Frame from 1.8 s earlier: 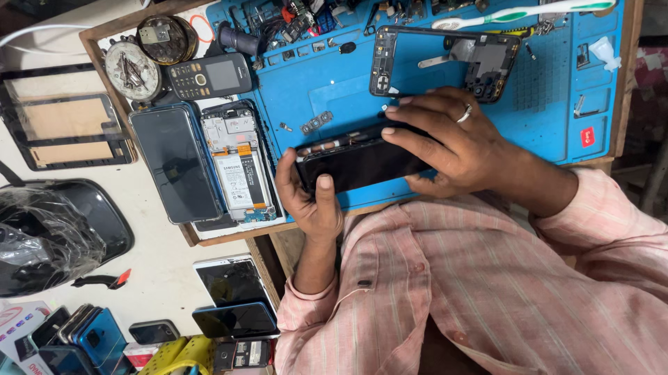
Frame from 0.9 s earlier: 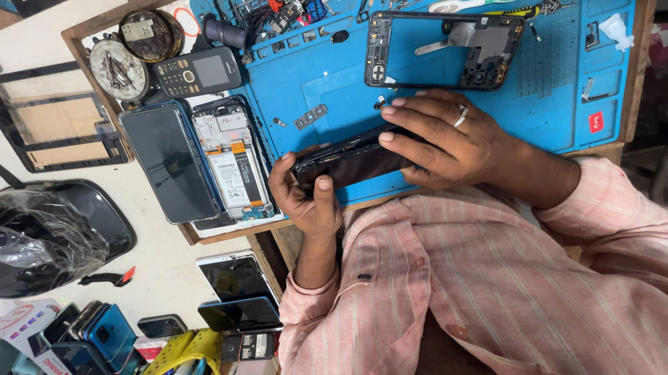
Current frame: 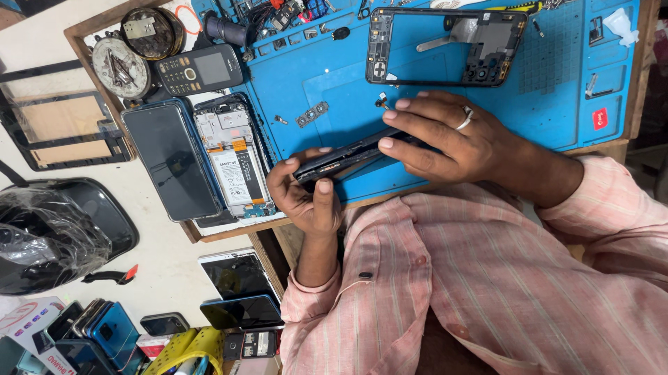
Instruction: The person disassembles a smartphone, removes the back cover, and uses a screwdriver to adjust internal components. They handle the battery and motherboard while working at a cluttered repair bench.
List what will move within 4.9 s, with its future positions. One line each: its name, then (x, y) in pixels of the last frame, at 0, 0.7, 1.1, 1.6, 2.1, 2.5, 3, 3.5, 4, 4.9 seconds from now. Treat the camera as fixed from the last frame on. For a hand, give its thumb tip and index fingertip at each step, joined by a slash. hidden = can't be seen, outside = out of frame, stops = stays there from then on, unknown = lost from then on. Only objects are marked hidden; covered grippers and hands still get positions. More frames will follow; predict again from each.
opened black smartphone: (357, 164) (356, 163) (356, 156) (356, 154) (357, 154) (365, 151) (390, 105) (390, 105) (386, 100) (370, 91)
dark phone back cover: (355, 150) (355, 151) (359, 141) (356, 136) (357, 133) (358, 129) (337, 166) (322, 179) stops
left hand: (327, 181)/(295, 161) (326, 183)/(296, 162) (290, 175)/(298, 145) (291, 169)/(294, 142) (288, 169)/(292, 140) (270, 177)/(284, 132) (297, 151)/(276, 116) (307, 147)/(269, 110) (377, 140)/(375, 107) (421, 123)/(385, 72)
right hand: (397, 148)/(385, 141) (400, 149)/(384, 147) (405, 138)/(380, 131) (405, 141)/(381, 130) (405, 148)/(382, 130) (404, 157)/(385, 122) (417, 165)/(422, 75) (412, 157)/(426, 68) (402, 158)/(436, 66) (438, 60)/(416, 57)

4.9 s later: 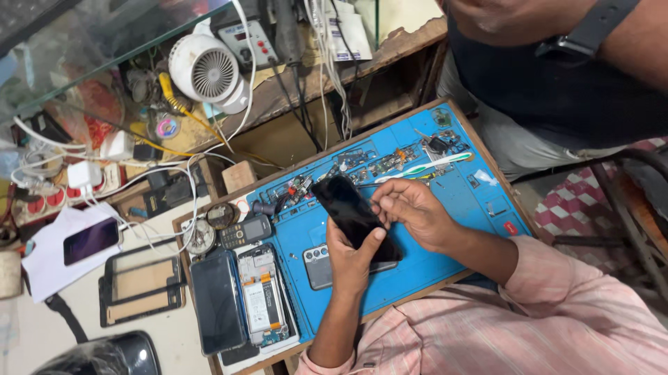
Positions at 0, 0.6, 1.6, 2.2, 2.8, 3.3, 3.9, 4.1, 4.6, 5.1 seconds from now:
left hand: (382, 228)/(360, 208) (391, 231)/(363, 207) (393, 230)/(365, 207) (392, 230)/(366, 211) (393, 241)/(366, 225) (390, 238)/(362, 220) (370, 232)/(347, 213) (363, 231)/(348, 215) (321, 242)/(345, 213) (344, 231)/(356, 223)
right hand: (386, 200)/(376, 202) (382, 210)/(377, 210) (387, 212)/(380, 209) (389, 215)/(384, 211) (384, 223)/(383, 223) (387, 221)/(383, 222) (385, 229)/(377, 221) (387, 227)/(377, 221) (390, 234)/(380, 221) (394, 231)/(383, 220)

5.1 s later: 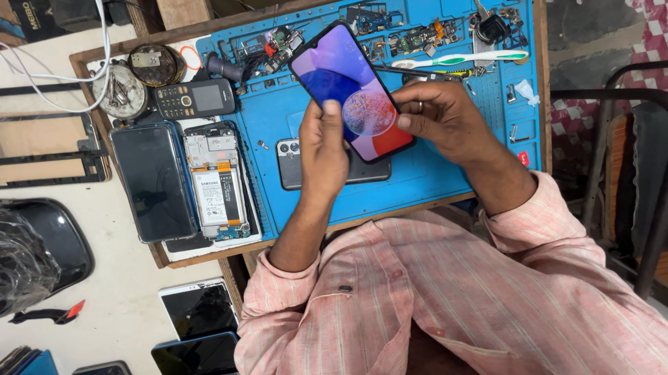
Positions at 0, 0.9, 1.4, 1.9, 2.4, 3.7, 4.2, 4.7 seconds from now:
opened black smartphone: (351, 93) (325, 100) (326, 101) (322, 100) (327, 105) (328, 102) (345, 108) (349, 112)
left hand: (332, 104)/(348, 96) (279, 114)/(362, 95) (280, 115)/(362, 95) (275, 117)/(354, 95) (277, 117)/(355, 94) (279, 118)/(349, 86) (293, 110)/(376, 100) (297, 111)/(379, 102)
right hand: (403, 122)/(390, 103) (390, 172)/(400, 131) (366, 200)/(360, 131) (382, 137)/(360, 140) (413, 115)/(396, 100) (409, 135)/(405, 110) (414, 79)/(395, 89) (404, 90)/(397, 102)

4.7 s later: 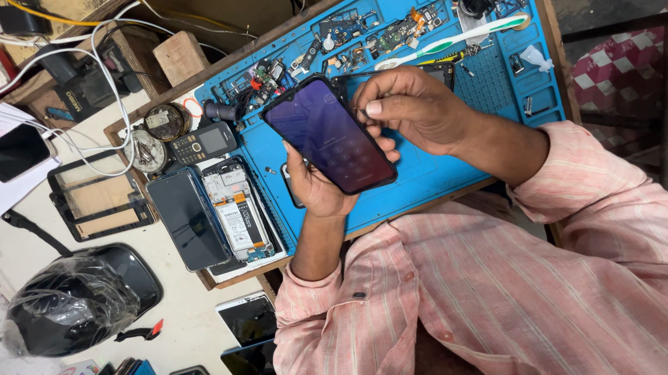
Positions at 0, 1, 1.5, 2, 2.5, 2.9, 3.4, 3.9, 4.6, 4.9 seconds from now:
left hand: (281, 145)/(356, 119) (284, 145)/(361, 123) (284, 142)/(366, 124) (284, 144)/(361, 120) (284, 143)/(359, 117) (286, 142)/(364, 122) (286, 142)/(357, 120) (285, 143)/(359, 120) (283, 135)/(299, 102) (356, 168)/(283, 96)
right hand: (373, 107)/(370, 118) (373, 112)/(372, 124) (374, 109)/(371, 120) (374, 107)/(372, 118) (375, 106)/(373, 118) (376, 107)/(374, 119) (375, 110)/(372, 120) (379, 106)/(363, 112) (359, 135)/(358, 121) (345, 156)/(347, 141)

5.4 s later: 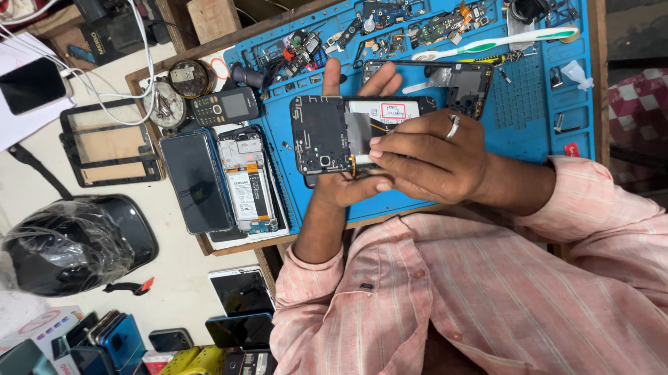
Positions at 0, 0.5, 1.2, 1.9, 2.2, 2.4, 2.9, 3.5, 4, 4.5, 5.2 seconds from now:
opened black smartphone: (363, 133) (360, 137) (361, 132) (366, 124) (367, 120) (366, 118) (324, 112) (321, 122) (293, 132) (284, 127) (234, 184)
black phone midframe: (428, 90) (428, 90) (428, 90) (428, 90) (428, 90) (428, 90) (428, 90) (428, 90) (428, 90) (428, 90) (402, 91)
left hand: (387, 181)/(328, 64) (371, 192)/(343, 73) (368, 186)/(351, 83) (373, 154)/(353, 88) (374, 143)/(355, 85) (377, 142)/(353, 86) (304, 137)/(317, 76) (282, 146)/(313, 81) (260, 164)/(285, 91) (248, 159)/(285, 104) (207, 218)/(219, 149)
right hand: (378, 170)/(376, 151) (378, 170)/(378, 154) (375, 165)/(380, 148) (376, 156)/(382, 144) (375, 150)/(382, 141) (376, 143)/(384, 138) (522, 121)/(525, 76) (577, 103)/(593, 68) (505, 124)/(525, 88) (531, 84)/(531, 70) (467, 128)/(478, 104)

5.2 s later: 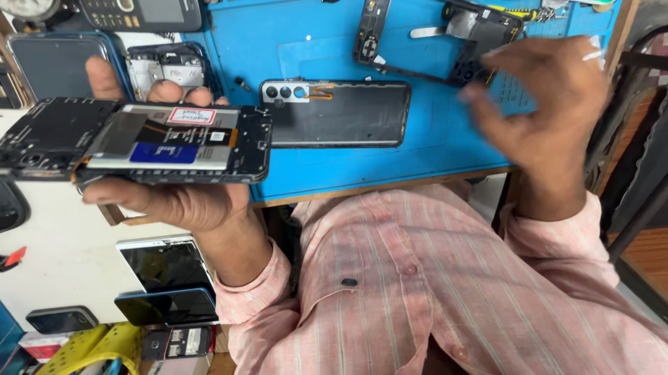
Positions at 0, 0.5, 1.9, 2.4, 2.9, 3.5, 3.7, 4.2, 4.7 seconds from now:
opened black smartphone: (136, 141) (184, 130) (271, 96) (278, 94) (306, 92) (327, 90) (330, 91) (330, 86) (333, 85)
dark phone back cover: (334, 114) (341, 111) (348, 116) (349, 123) (385, 84) (364, 74) (359, 73) (361, 78) (365, 75)
left hand: (86, 197)/(103, 75) (150, 163)/(175, 69) (330, 133)/(285, 3) (335, 134)/(301, 10) (352, 113)/(289, 2) (388, 120)/(304, 8) (391, 114)/(306, 11) (389, 105)/(307, 15) (398, 107)/(300, 9)
right hand: (469, 99)/(492, 72) (377, 153)/(373, 75) (412, 172)/(406, 70) (426, 112)/(407, 81) (471, 114)/(487, 97) (436, 103)/(439, 86) (428, 107)/(431, 89) (420, 107)/(418, 96) (403, 126)/(401, 91)

